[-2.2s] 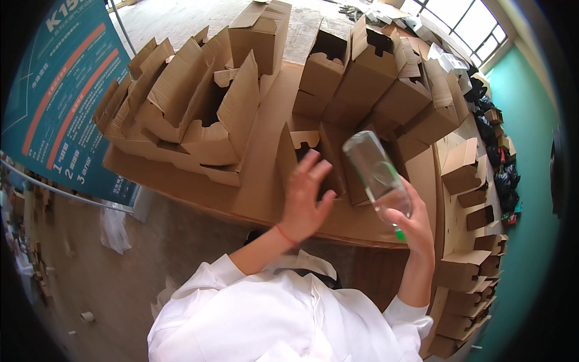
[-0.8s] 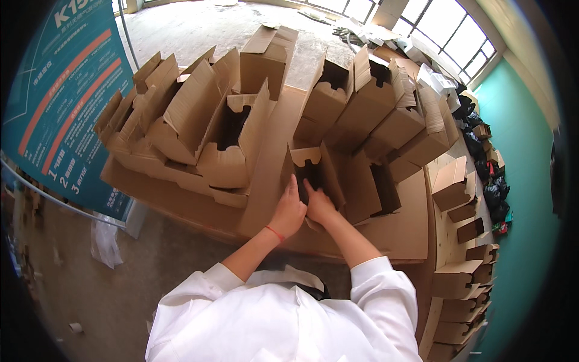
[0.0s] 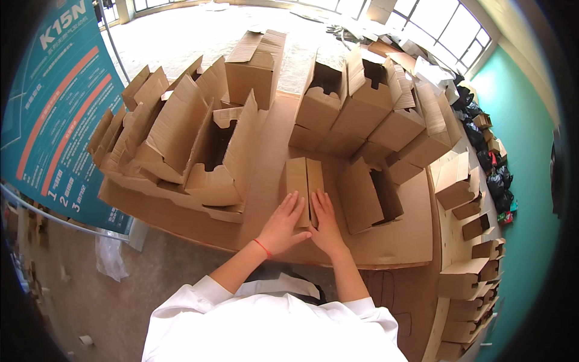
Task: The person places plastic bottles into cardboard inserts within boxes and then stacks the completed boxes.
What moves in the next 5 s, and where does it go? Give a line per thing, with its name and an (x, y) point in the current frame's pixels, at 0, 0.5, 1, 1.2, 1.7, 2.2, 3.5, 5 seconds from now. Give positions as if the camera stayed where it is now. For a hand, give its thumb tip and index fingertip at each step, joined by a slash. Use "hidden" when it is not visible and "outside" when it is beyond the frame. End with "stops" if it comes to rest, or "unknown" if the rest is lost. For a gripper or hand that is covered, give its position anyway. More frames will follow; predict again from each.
small brown cardboard box: (305, 188) (295, 188) (273, 181) (279, 180) (281, 181) (264, 179) (282, 191) (282, 191)
small brown cardboard box: (370, 195) (370, 195) (370, 195) (364, 194) (335, 189) (333, 198) stops
large brown cardboard box: (462, 278) (462, 278) (462, 278) (462, 278) (462, 278) (466, 274) (409, 209) (415, 218)
left hand: (309, 232)/(301, 196) (298, 232)/(295, 197) (285, 221)/(285, 190) (287, 222)/(288, 190) (283, 221)/(287, 190) (271, 208)/(270, 184) (314, 227)/(314, 208) (406, 231)/(404, 210)
right hand: (307, 224)/(315, 193) (303, 221)/(311, 195) (357, 206)/(367, 192) (353, 212)/(354, 215) (338, 210)/(344, 199) (472, 270)/(477, 276) (388, 230)/(395, 233) (386, 219)/(386, 224)

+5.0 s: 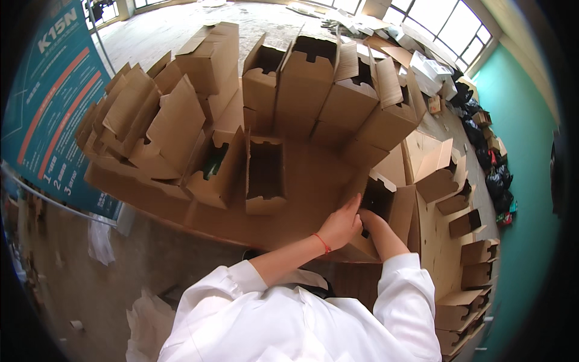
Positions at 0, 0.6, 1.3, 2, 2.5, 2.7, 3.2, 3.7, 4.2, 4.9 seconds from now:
clear plastic bottle with green cap and label: hidden (387, 197) (266, 156) (261, 168) (261, 168) (261, 168) hidden hidden hidden hidden
small brown cardboard box: (265, 174) (265, 174) (267, 163) (261, 170) (263, 168) (262, 167) (264, 164) (263, 164) (255, 168) (279, 180)
large brown cardboard box: (380, 206) (363, 202) (363, 202) (363, 202) (363, 202) (363, 202) (363, 202) (363, 202) (370, 198) (407, 204)
left hand: (357, 217)/(356, 193) (309, 203)/(309, 182) (263, 200)/(252, 170) (259, 198)/(243, 163) (259, 196)/(247, 155) (259, 193)/(252, 159) (264, 190)/(260, 158) (257, 173)/(249, 154) (250, 172)/(245, 159) (277, 187)/(269, 172)
right hand: (352, 208)/(354, 213) (417, 194)/(420, 192) (262, 179)/(261, 169) (271, 188)/(269, 174) (273, 191)/(290, 162) (269, 185)/(278, 158) (269, 188)/(267, 173) (283, 186)/(284, 171) (408, 218)/(409, 218) (406, 222)/(419, 213)

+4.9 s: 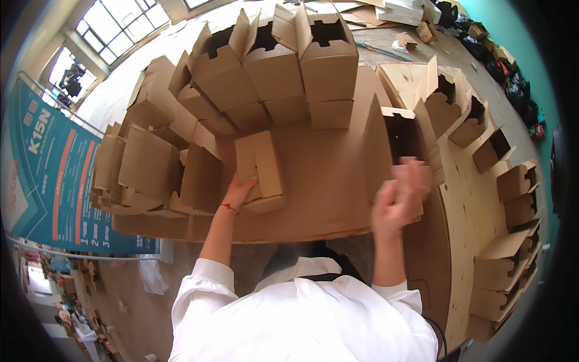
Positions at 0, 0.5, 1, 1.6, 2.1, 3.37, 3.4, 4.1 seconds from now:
clear plastic bottle with green cap and label: hidden (252, 169) (251, 189) (251, 189) (251, 189) hidden hidden (252, 185)
small brown cardboard box: (259, 170) (256, 170) (255, 191) (245, 188) stops
large brown cardboard box: (401, 156) (401, 156) (401, 156) (401, 156) (314, 171) (319, 184) (319, 184) (331, 171)
left hand: (254, 178)/(247, 166) (248, 184)/(237, 173) (226, 210)/(236, 213) (267, 222)/(263, 204) (302, 202)/(300, 175) (295, 171)/(309, 146) (297, 167)/(311, 140) (251, 193)/(250, 193)
right hand: (385, 180)/(395, 164) (268, 190)/(280, 165) (284, 212)/(288, 215) (391, 183)/(409, 160) (302, 225)/(308, 217) (323, 243)/(319, 230) (323, 243)/(319, 230) (341, 224)/(337, 219)

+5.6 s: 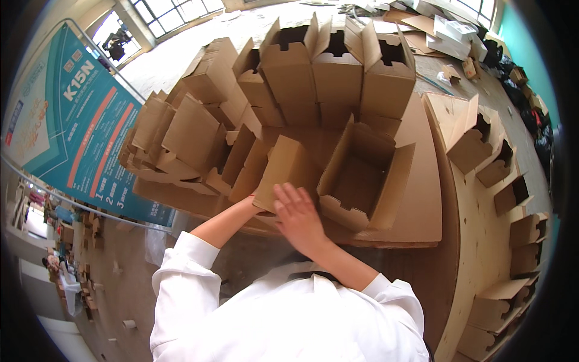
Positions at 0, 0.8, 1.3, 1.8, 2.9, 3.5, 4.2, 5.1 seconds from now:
clear plastic bottle with green cap and label: hidden (266, 185) (364, 177) (356, 184) (368, 184) hidden hidden hidden
small brown cardboard box: (286, 175) (268, 183) (292, 173) (292, 173) (292, 173) (292, 173) (292, 173) (306, 172)
large brown cardboard box: (363, 177) (363, 177) (363, 177) (361, 176) (365, 179) (361, 177) (435, 193) (435, 196)
left hand: (287, 192)/(286, 179) (253, 175)/(266, 178) (361, 178)/(349, 153) (368, 193)/(365, 167) (377, 156)/(375, 140) (362, 160)/(352, 141) (430, 199)/(419, 172) (294, 195)/(290, 176)
right hand: (279, 226)/(275, 197) (292, 219)/(289, 214) (376, 208)/(402, 188) (382, 214)/(404, 192) (362, 219)/(392, 190) (349, 224)/(362, 196) (433, 216)/(442, 209) (336, 204)/(331, 172)

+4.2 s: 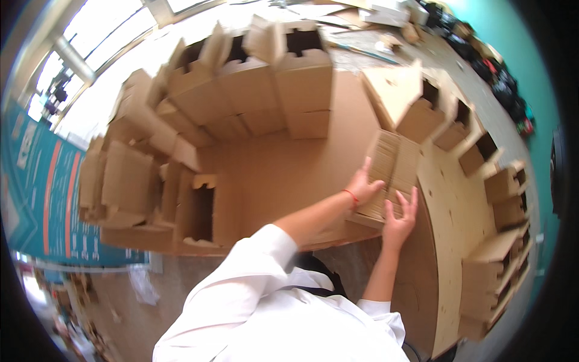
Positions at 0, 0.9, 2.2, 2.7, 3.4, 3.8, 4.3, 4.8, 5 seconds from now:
clear plastic bottle with green cap and label: hidden (162, 205) (162, 205) (200, 224) (191, 218) (206, 218) (275, 195) (271, 202) (280, 192)
small brown cardboard box: (169, 195) (169, 195) (205, 215) (203, 215) (201, 214) (187, 208) stops
small brown cardboard box: (203, 212) (233, 196) (279, 186) (279, 186) (279, 186) (279, 186) (287, 189) (274, 191) (278, 185)
left hand: (383, 185)/(366, 158) (233, 219)/(225, 199) (203, 235)/(203, 231) (208, 194)/(196, 177) (198, 222)/(187, 192) (216, 218)/(228, 174) (270, 221)/(287, 190) (287, 197)/(273, 178) (292, 187)/(274, 171)
right hand: (389, 203)/(398, 193) (275, 219)/(260, 189) (218, 254)/(207, 244) (213, 258)/(207, 249) (212, 262)/(209, 258) (282, 220)/(285, 204) (268, 234)/(269, 225) (277, 231)/(279, 230) (281, 232)/(281, 225)

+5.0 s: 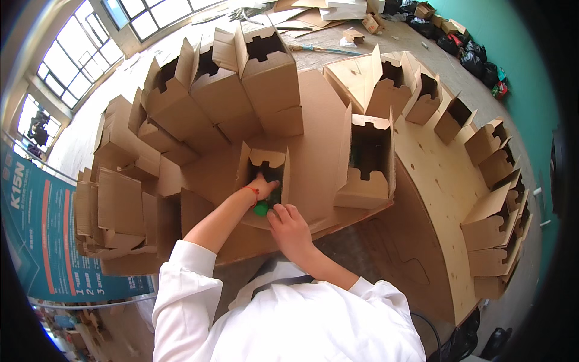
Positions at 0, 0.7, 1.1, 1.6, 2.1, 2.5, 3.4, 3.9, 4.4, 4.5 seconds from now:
small brown cardboard box: (264, 183) (260, 187) (266, 187) (262, 183) (253, 180) (247, 183) (261, 180) (309, 166) (326, 163) (325, 162)
left hand: (278, 184)/(258, 173) (271, 169)/(273, 181) (279, 213)/(270, 198) (273, 213)/(266, 180) (261, 203)/(258, 186) (225, 198)/(214, 182) (256, 217)/(247, 188) (297, 190)/(288, 167) (205, 224)/(191, 211) (196, 239)/(185, 231)
right hand: (275, 226)/(273, 219) (281, 220)/(282, 215) (279, 220)/(284, 216) (277, 217)/(280, 215) (268, 222)/(269, 217) (262, 220)/(275, 189) (256, 218)/(260, 197) (295, 201)/(302, 185) (302, 200)/(305, 181) (295, 200)/(295, 180)

